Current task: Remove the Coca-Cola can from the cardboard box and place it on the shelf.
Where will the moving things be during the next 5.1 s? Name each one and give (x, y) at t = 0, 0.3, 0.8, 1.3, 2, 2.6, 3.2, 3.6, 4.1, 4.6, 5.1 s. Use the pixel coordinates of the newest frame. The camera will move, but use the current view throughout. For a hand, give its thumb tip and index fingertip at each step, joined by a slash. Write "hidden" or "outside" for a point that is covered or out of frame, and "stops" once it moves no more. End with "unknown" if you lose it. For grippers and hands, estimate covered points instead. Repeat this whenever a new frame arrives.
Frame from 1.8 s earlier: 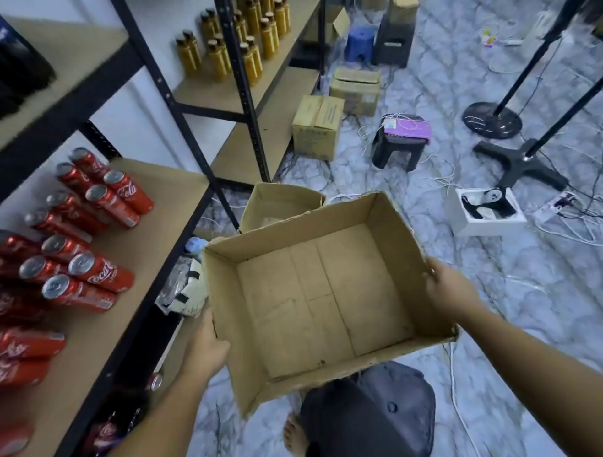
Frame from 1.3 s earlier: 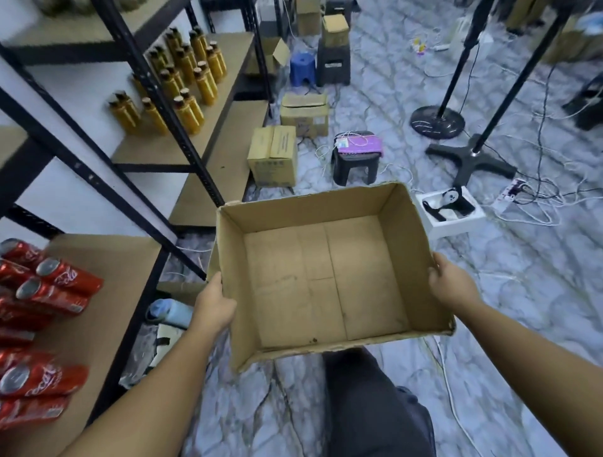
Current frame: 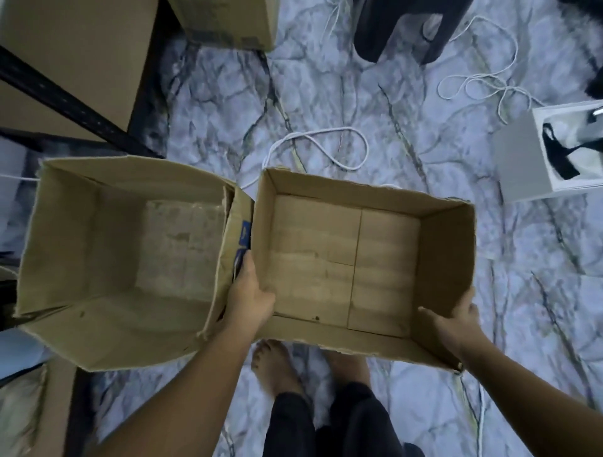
left hand: (269, 288)/(248, 247) (208, 306)/(209, 279) (214, 335)/(214, 319) (164, 372)/(166, 341) unknown
right hand: (419, 307)/(467, 287) (343, 307)/(349, 272) (239, 288)/(226, 291) (182, 332)/(190, 290) unknown

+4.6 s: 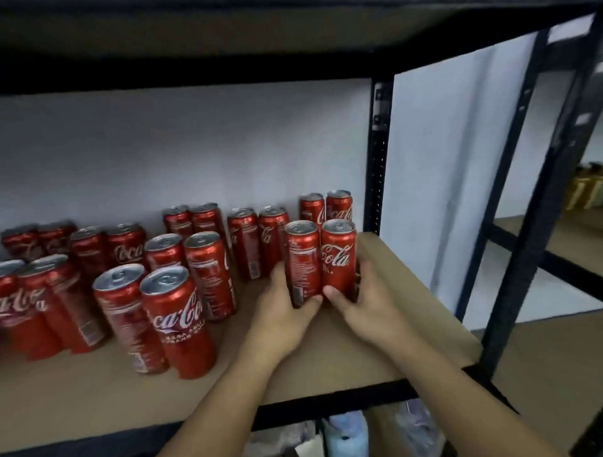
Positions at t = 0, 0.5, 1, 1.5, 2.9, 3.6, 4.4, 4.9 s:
red Coca-Cola can: (302, 264) (302, 264) (307, 269) (310, 274) (337, 303) (338, 300) (337, 310) (337, 310)
red Coca-Cola can: (338, 261) (338, 263) (342, 265) (346, 270) (380, 298) (382, 300) (381, 314) (381, 314)
left hand: (321, 296)/(295, 258) (312, 292)/(293, 258) (315, 296)/(294, 257) (308, 299)/(295, 262) (347, 356)/(333, 306) (340, 353)/(330, 300) (295, 327)/(288, 252) (131, 323)/(151, 251)
right hand: (325, 287)/(342, 255) (327, 288)/(342, 255) (334, 292)/(349, 255) (343, 296)/(354, 260) (379, 341)/(390, 294) (383, 346)/(393, 298) (383, 296)/(376, 237) (158, 319)/(166, 262)

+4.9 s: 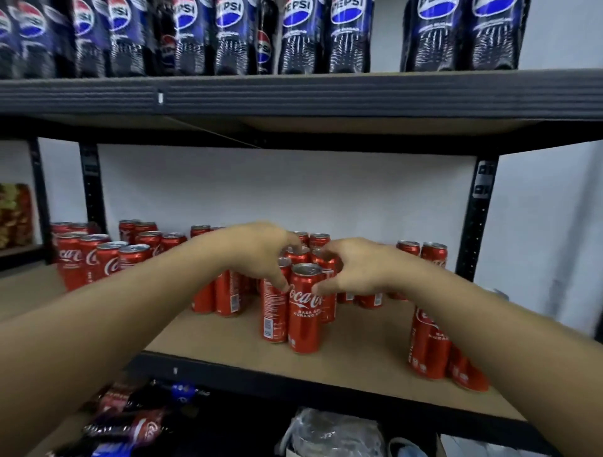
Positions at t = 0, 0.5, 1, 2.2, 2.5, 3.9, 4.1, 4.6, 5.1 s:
red Coca-Cola can: (430, 341) (430, 341) (430, 341) (430, 341) (430, 341) (431, 327) (428, 324) stops
red Coca-Cola can: (468, 369) (468, 369) (468, 369) (468, 369) (468, 369) (479, 333) (477, 331) (481, 330) (460, 332)
red Coca-Cola can: (275, 303) (283, 302) (388, 300) (417, 272) (419, 272) hidden hidden hidden (405, 295)
red Coca-Cola can: (305, 308) (318, 307) (417, 288) (453, 276) (453, 277) (459, 274) stops
left hand: (288, 288)/(303, 249) (291, 281)/(307, 256) (390, 281)/(410, 245) (416, 274)/(431, 261) (427, 273)/(432, 261) (449, 316)/(453, 284) (447, 313)/(449, 283) (449, 306)/(450, 272) (355, 259)/(362, 236)
right hand: (311, 287)/(314, 256) (315, 291)/(310, 262) (428, 278)/(417, 268) (451, 278)/(447, 267) (445, 275)/(441, 264) (479, 320)/(465, 288) (474, 317)/(460, 284) (472, 311)/(460, 269) (395, 253)/(389, 230)

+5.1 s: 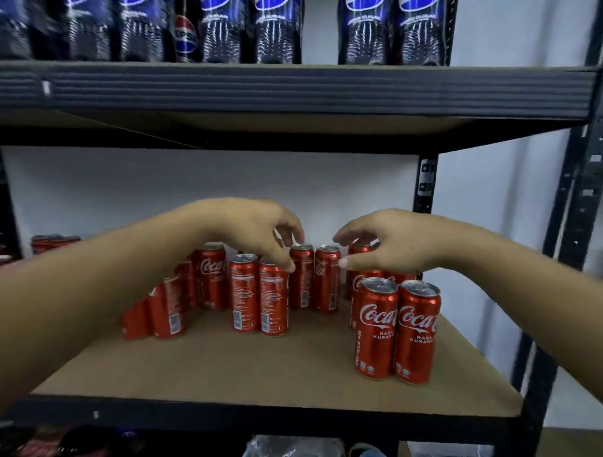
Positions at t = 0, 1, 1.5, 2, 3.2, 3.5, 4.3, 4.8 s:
red Coca-Cola can: (245, 292) (245, 297) (264, 303) (272, 309) (279, 315) (282, 317) stops
red Coca-Cola can: (274, 296) (273, 297) (294, 306) (306, 309) (315, 316) (318, 319) stops
red Coca-Cola can: (301, 277) (301, 277) (301, 277) (301, 277) (301, 277) (301, 277) (301, 277) (297, 264)
red Coca-Cola can: (327, 279) (327, 279) (327, 279) (327, 279) (327, 279) (327, 279) (327, 279) (324, 265)
left hand: (297, 267)/(306, 241) (248, 275)/(254, 258) (272, 282)/(275, 265) (275, 293)/(281, 273) (295, 286)/(295, 274) (294, 287)/(303, 272) (298, 253)/(306, 232) (311, 257)/(290, 251)
right hand: (337, 258)/(332, 234) (278, 273)/(265, 256) (284, 278)/(298, 269) (309, 288)/(296, 264) (311, 296)/(310, 276) (310, 299)/(315, 278) (324, 253)/(330, 239) (330, 260)/(314, 245)

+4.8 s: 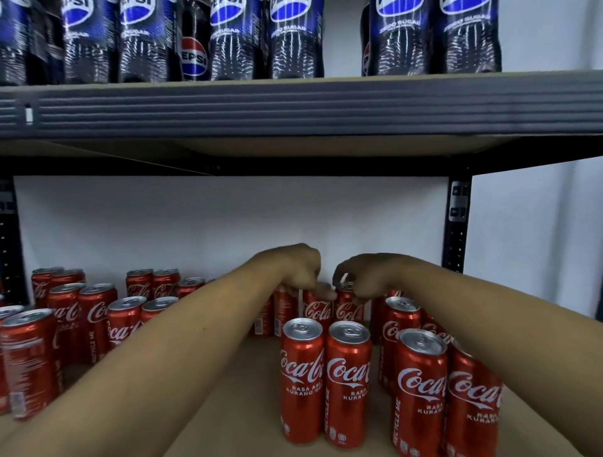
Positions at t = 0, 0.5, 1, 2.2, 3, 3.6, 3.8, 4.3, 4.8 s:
red Coca-Cola can: (318, 305) (314, 305) (312, 306) (311, 311) (313, 312) (316, 307) (303, 333) stops
red Coca-Cola can: (349, 305) (343, 306) (341, 306) (339, 313) (345, 312) stops
red Coca-Cola can: hidden hidden hidden hidden hidden hidden hidden (101, 372) (110, 352)
red Coca-Cola can: (163, 376) (163, 376) (163, 376) (163, 376) (163, 376) (163, 376) (163, 376) (163, 376) (149, 351)
left hand: (334, 297)/(309, 288) (329, 295)/(317, 284) (330, 297)/(316, 287) (322, 310)/(323, 302) (320, 307)/(320, 295) (319, 309)/(327, 290) (323, 307)/(327, 279) (179, 323)/(197, 291) (106, 332)/(118, 292)
right hand: (356, 301)/(336, 281) (344, 299)/(329, 266) (341, 301)/(332, 286) (330, 309)/(324, 288) (348, 306)/(347, 292) (343, 307)/(338, 289) (339, 303)/(335, 278) (237, 305)/(234, 277) (151, 327)/(162, 294)

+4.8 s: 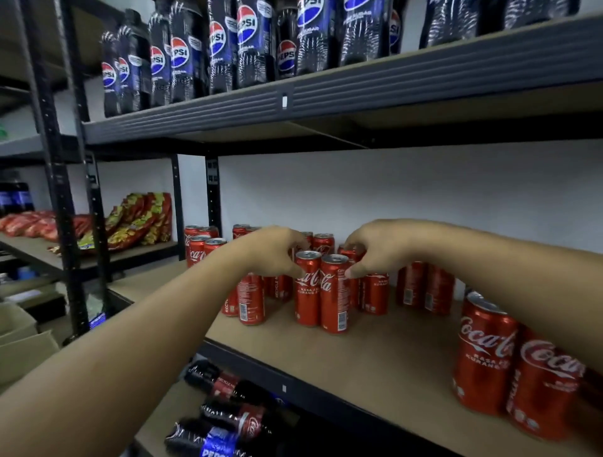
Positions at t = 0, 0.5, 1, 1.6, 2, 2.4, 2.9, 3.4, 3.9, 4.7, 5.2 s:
red Coca-Cola can: (308, 288) (307, 282) (307, 281) (344, 305) (346, 308) (350, 311) (356, 313) (362, 314) (370, 318) (377, 316) (377, 316)
red Coca-Cola can: (334, 293) (331, 286) (330, 284) (378, 312) (380, 317) (382, 318) (391, 322) (397, 326) (407, 330) (417, 318) (417, 318)
red Coca-Cola can: (375, 290) (375, 290) (375, 290) (375, 290) (375, 290) (375, 290) (375, 290) (375, 290) (375, 290) (375, 290) (374, 278)
left hand: (305, 272)/(307, 244) (301, 271)/(318, 249) (303, 273)/(313, 262) (337, 290)/(362, 273) (346, 290)/(365, 262) (353, 292)/(359, 268) (356, 285)/(372, 272) (365, 291)/(380, 274) (371, 291)/(392, 276) (344, 247)/(357, 227) (347, 256)/(360, 244)
right hand: (342, 274)/(342, 249) (319, 266)/(337, 258) (317, 266)/(331, 261) (383, 289)/(368, 244) (360, 292)/(376, 250) (377, 292)/(368, 247) (384, 297)/(372, 255) (387, 299)/(393, 276) (394, 301)/(408, 277) (371, 252)/(369, 229) (374, 260)/(370, 249)

